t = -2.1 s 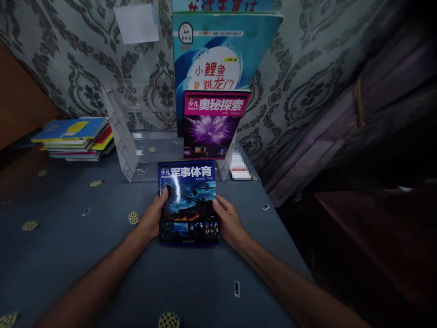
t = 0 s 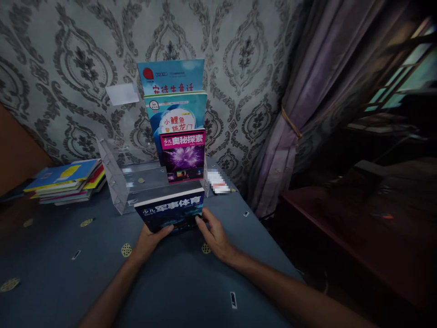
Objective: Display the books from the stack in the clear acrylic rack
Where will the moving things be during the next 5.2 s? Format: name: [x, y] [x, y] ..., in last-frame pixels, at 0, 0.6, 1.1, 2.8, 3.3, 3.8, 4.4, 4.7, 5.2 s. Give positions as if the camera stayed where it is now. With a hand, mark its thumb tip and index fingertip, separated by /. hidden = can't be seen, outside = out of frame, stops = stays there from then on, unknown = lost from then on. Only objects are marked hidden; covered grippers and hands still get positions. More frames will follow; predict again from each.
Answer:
dark blue military and sports book: [172, 211] [171, 214] [171, 214] [177, 200] [183, 146] [183, 151] [182, 156] stops
left hand: [174, 222]/[169, 210] [174, 225]/[169, 215] [160, 215]/[162, 214] [160, 205]/[158, 201] [158, 152]/[154, 146] [163, 156]/[162, 153] [164, 158]/[162, 155] [162, 157]/[161, 151] [166, 159]/[164, 153]
right hand: [196, 216]/[192, 220] [194, 219]/[194, 225] [194, 218]/[194, 223] [197, 191]/[198, 192] [213, 140]/[207, 139] [205, 148]/[200, 144] [204, 151]/[199, 147] stops

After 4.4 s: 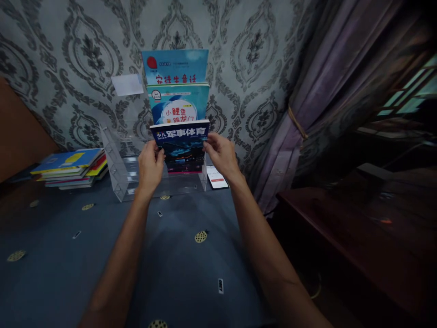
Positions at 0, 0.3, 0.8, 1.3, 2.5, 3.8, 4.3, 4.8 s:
left hand: [164, 148]/[163, 145] [162, 146]/[161, 141] [166, 149]/[165, 143] [165, 156]/[165, 144] [168, 160]/[162, 141] [169, 161]/[163, 141] stops
right hand: [204, 144]/[199, 139] [202, 142]/[198, 138] [205, 145]/[200, 141] [206, 148]/[201, 146] stops

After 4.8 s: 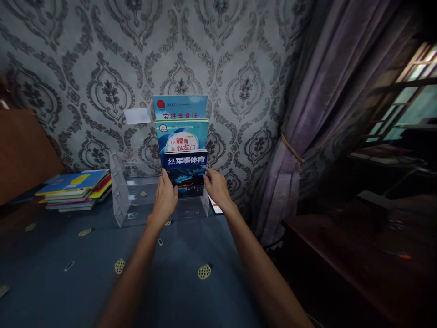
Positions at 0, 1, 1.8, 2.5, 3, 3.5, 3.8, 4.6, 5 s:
light blue book with yellow patch: [74, 181] [74, 181] [74, 181] [74, 181] [74, 181] [74, 181] [72, 182] [74, 187] [77, 191]
left hand: [174, 185]/[164, 167] [176, 187]/[172, 165] [169, 184]/[173, 168] [168, 177]/[174, 169] [157, 174]/[163, 165] [83, 184]/[77, 175] [94, 194]/[88, 183] [85, 201]/[90, 195] [93, 211]/[87, 195]
right hand: [206, 176]/[202, 169] [205, 172]/[201, 167] [203, 175]/[199, 167] [205, 175]/[200, 176] [198, 185]/[195, 187] [154, 246]/[154, 245] [134, 258]/[137, 260] stops

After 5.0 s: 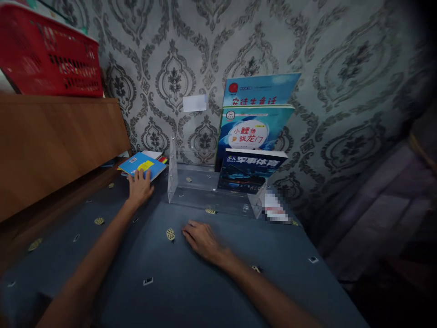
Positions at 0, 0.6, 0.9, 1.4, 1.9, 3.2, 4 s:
light blue book with yellow patch: [142, 166] [143, 171] [141, 178] [140, 187] [143, 203] [143, 226] [163, 233]
left hand: [151, 184]/[148, 171] [143, 189]/[149, 175] [136, 198]/[146, 184] [132, 208]/[145, 193] [130, 221]/[145, 208] [141, 208]/[139, 203] [140, 223]/[139, 218]
right hand: [184, 232]/[184, 236] [184, 232]/[182, 235] [184, 232]/[182, 235] [183, 232]/[182, 234] [183, 232]/[181, 235] [183, 229]/[182, 233] [192, 222]/[188, 218]

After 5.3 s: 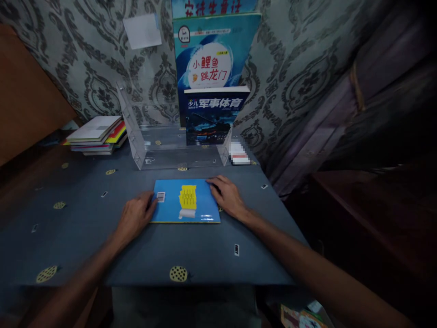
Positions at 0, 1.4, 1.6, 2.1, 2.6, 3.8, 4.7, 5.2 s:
light blue book with yellow patch: [186, 200] [209, 201] [209, 202] [211, 202] [216, 213] [209, 213] [208, 212] [212, 206]
left hand: [155, 199]/[155, 196] [173, 195]/[179, 189] [173, 195]/[178, 189] [183, 200]/[180, 188] [185, 203]/[189, 184] [196, 197]/[197, 189] [195, 197]/[196, 189] [194, 197]/[194, 191]
right hand: [211, 186]/[203, 182] [189, 196]/[186, 178] [209, 191]/[206, 174] [226, 191]/[221, 179] [245, 220]/[241, 208] [209, 192]/[206, 179] [219, 253]/[215, 215] [236, 241]/[223, 222]

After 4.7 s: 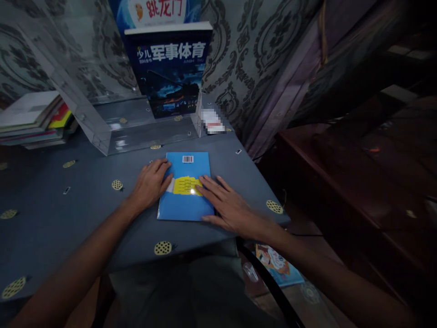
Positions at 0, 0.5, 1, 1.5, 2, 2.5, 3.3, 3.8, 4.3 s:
light blue book with yellow patch: [186, 186] [190, 180] [189, 181] [190, 181] [167, 190] [161, 187] [164, 182] [164, 180] [163, 178]
left hand: [171, 174]/[172, 166] [171, 174]/[170, 169] [171, 175]/[169, 170] [171, 174]/[169, 170] [167, 174]/[170, 163] [173, 198]/[168, 170] [175, 202]/[173, 179] [173, 200]/[174, 184] [171, 198]/[173, 184]
right hand: [200, 221]/[193, 187] [214, 207]/[201, 192] [178, 258]/[171, 219] [213, 225]/[210, 196] [160, 272]/[147, 243] [174, 170]/[167, 163] [182, 161]/[174, 153] [183, 163]/[175, 153] [185, 164]/[177, 156]

